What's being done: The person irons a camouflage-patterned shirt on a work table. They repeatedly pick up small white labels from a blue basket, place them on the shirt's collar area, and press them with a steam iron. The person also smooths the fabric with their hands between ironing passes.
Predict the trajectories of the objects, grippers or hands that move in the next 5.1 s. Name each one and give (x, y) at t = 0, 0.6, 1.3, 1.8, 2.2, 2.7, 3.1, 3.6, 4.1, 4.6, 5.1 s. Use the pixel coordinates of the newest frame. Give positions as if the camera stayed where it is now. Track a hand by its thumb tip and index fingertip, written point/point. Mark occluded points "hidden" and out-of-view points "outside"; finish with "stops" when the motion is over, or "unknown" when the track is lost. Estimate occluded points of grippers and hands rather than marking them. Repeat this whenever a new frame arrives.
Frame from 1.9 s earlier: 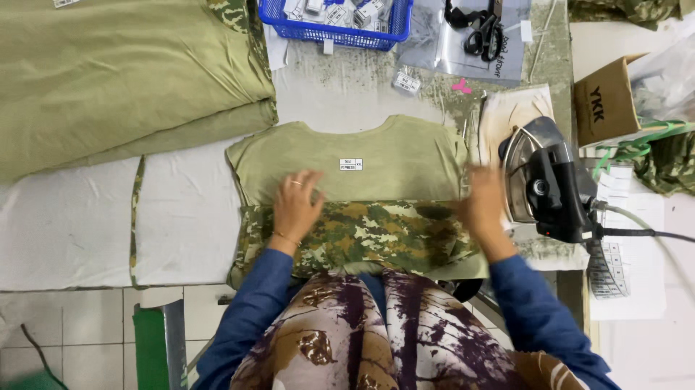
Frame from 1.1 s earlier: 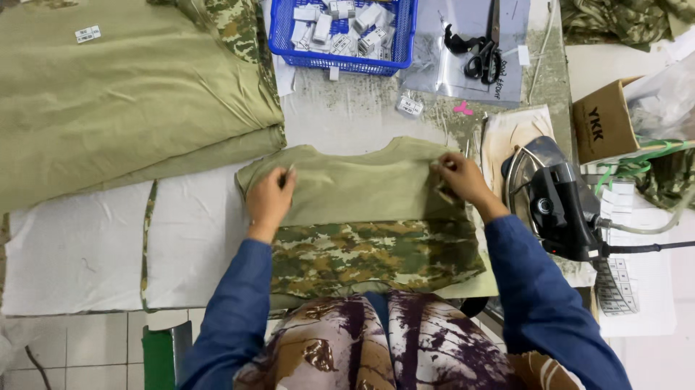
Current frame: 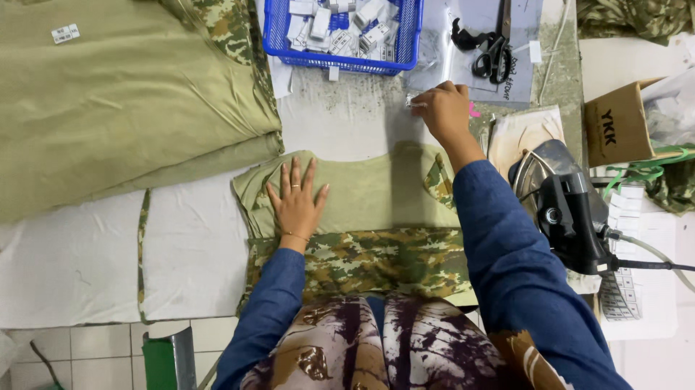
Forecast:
black steam iron: (561, 214) (561, 214) (561, 214) (561, 214) (552, 199) (372, 191) (559, 208) (568, 219) stops
olive and camouflage shirt panel: (361, 263) (361, 263) (361, 263) (361, 263) (361, 263) (361, 263) (361, 263) (365, 261) (360, 212) (359, 195) (359, 196)
small white label: (416, 103) (368, 188) (362, 191) (362, 191) (362, 191) (362, 191) (362, 191) (362, 191) hidden hidden hidden
left hand: (327, 187)/(313, 161) (343, 196)/(311, 169) (350, 198)/(312, 160) (334, 190)/(310, 160) (297, 185)/(279, 163) (277, 184)/(268, 165) (305, 202)/(295, 184) (381, 273)/(371, 258) (297, 200)/(295, 190) (303, 168)/(292, 167) (297, 166)/(285, 166)
right hand: (416, 110)/(419, 103) (379, 191)/(393, 182) (372, 194)/(389, 183) (423, 176)/(441, 168) (535, 166)/(564, 164) (341, 205)/(347, 171) (554, 173)/(583, 179) (390, 253)/(392, 255) (424, 189)/(424, 181) (422, 164)/(426, 166) (427, 149)/(432, 151)

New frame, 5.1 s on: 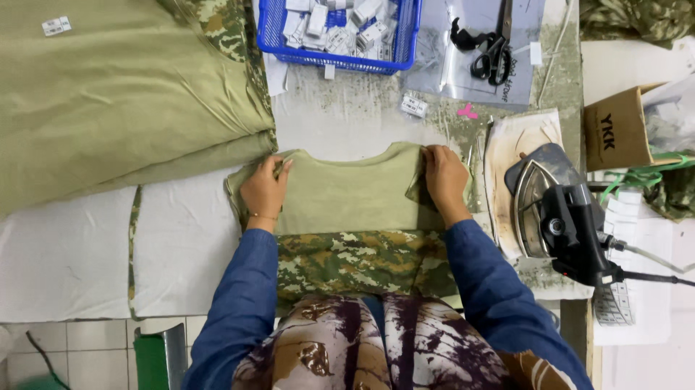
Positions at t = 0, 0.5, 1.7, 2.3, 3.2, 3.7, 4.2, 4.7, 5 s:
black steam iron: (564, 224) (564, 224) (564, 224) (564, 224) (362, 195) (547, 204) (565, 223) stops
olive and camouflage shirt panel: (361, 263) (361, 263) (361, 263) (361, 263) (361, 263) (361, 263) (358, 262) (352, 219) (350, 202)
left hand: (291, 166)/(279, 165) (308, 181)/(287, 159) (341, 193)/(296, 162) (345, 196)/(304, 161) (268, 184)/(265, 160) (283, 186)/(271, 161) (370, 261)/(367, 240) (277, 205)/(271, 199) (291, 176)/(276, 174)
right hand: (423, 151)/(428, 153) (416, 167)/(446, 136) (369, 193)/(385, 182) (366, 193)/(384, 183) (326, 212)/(328, 184) (538, 164)/(567, 167) (377, 275)/(384, 268) (434, 202)/(430, 197) (389, 220)/(407, 196)

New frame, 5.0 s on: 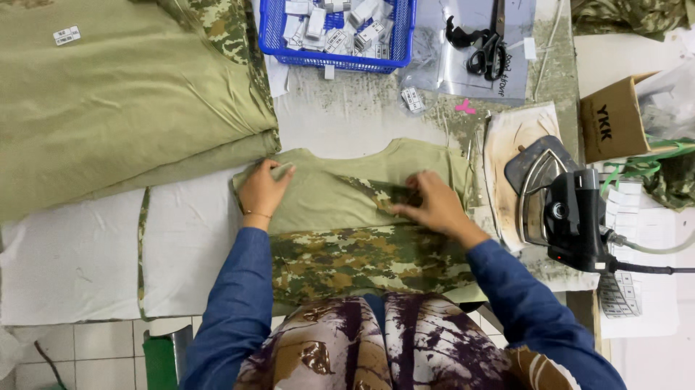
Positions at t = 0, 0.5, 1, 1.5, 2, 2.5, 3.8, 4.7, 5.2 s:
black steam iron: (566, 212) (566, 212) (566, 212) (566, 212) (566, 212) (566, 212) (566, 212) (395, 182) (489, 180)
small white label: hidden hidden hidden hidden (411, 94) (378, 133) (356, 183) stops
left hand: (295, 170)/(280, 169) (295, 160)/(285, 159) (297, 153)/(286, 152) (336, 193)/(328, 164) (317, 187)/(305, 159) (310, 178)/(293, 154) (346, 190)/(304, 154) (265, 182)/(251, 164) (249, 193)/(238, 177)
right hand: (391, 211)/(408, 188) (409, 149)/(422, 152) (433, 143)/(437, 140) (388, 191)/(394, 156) (414, 92)/(421, 84) (385, 139)/(382, 134) (366, 188)/(389, 168) (360, 195)/(363, 169) (464, 151)/(482, 139)

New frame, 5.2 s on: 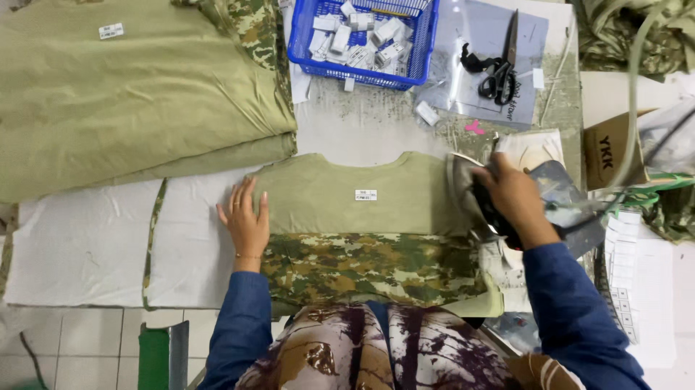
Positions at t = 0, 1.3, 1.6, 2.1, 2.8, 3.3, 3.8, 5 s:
black steam iron: (494, 202) (567, 231) stops
olive and camouflage shirt panel: (369, 266) (367, 270) (366, 261) (369, 252) (363, 202) stops
small white label: hidden hidden hidden hidden hidden hidden (423, 114) (365, 197)
left hand: (265, 194)/(255, 179) (355, 305)/(349, 298) (363, 279)/(370, 266) (307, 256)/(299, 252) (306, 166)/(308, 161) (354, 208)/(360, 184) (316, 185)/(302, 159) (356, 200)/(320, 164)
right hand: (472, 172)/(489, 162) (387, 288)/(397, 279) (386, 278)/(394, 272) (442, 258)/(440, 249) (448, 171)/(454, 172) (418, 163)/(420, 151) (434, 116)/(431, 116) (375, 200)/(393, 182)

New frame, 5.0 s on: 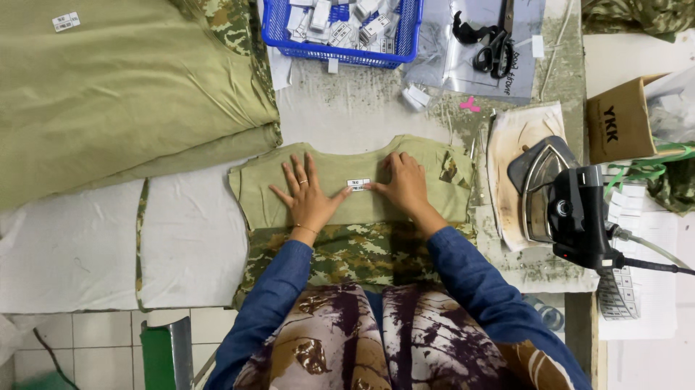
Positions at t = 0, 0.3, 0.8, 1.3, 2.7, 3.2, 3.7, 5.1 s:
olive and camouflage shirt panel: (358, 256) (358, 256) (358, 256) (358, 256) (360, 248) (360, 232) (356, 188) (354, 191)
left hand: (348, 191)/(308, 156) (346, 190)/(308, 155) (344, 192)/(326, 163) (287, 174)/(268, 154) (376, 263)/(368, 247) (294, 240)/(294, 234) (289, 163)/(277, 159) (322, 186)/(318, 162)
right hand: (368, 189)/(386, 168) (367, 190)/(387, 170) (368, 188)/(389, 169) (561, 162)/(588, 167) (383, 254)/(389, 252) (434, 237)/(433, 224) (441, 157)/(440, 151) (411, 133)/(416, 130)

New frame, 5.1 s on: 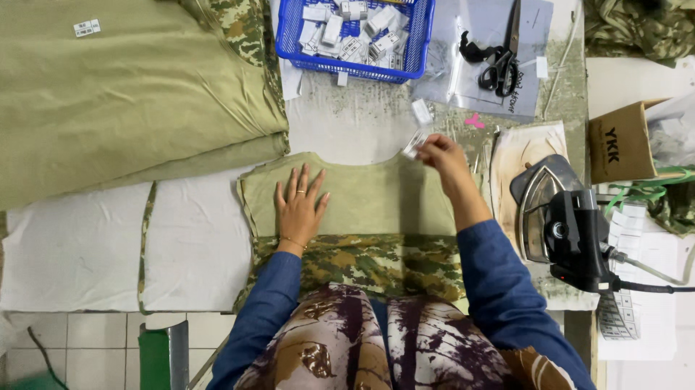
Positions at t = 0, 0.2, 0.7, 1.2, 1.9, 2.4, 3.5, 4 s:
black steam iron: (568, 232) (568, 232) (568, 232) (568, 232) (566, 226) (356, 211) (565, 238) (565, 238)
olive and camouflage shirt panel: (364, 264) (364, 264) (364, 264) (364, 264) (364, 264) (364, 264) (363, 259) (359, 200)
small white label: (414, 145) (370, 204) (364, 197) (360, 196) (359, 197) (359, 197) (359, 197) hidden
left hand: (328, 196)/(324, 173) (357, 204)/(352, 187) (354, 204)/(318, 170) (346, 202)/(311, 167) (283, 192)/(269, 171) (271, 189)/(252, 169) (342, 270)/(343, 262) (306, 180)/(296, 172)
right hand: (417, 147)/(421, 145) (370, 203)/(365, 197) (371, 198)/(385, 185) (372, 197)/(395, 185) (575, 190)/(602, 202) (327, 230)/(326, 201) (394, 277)/(390, 261) (407, 192)/(425, 184)

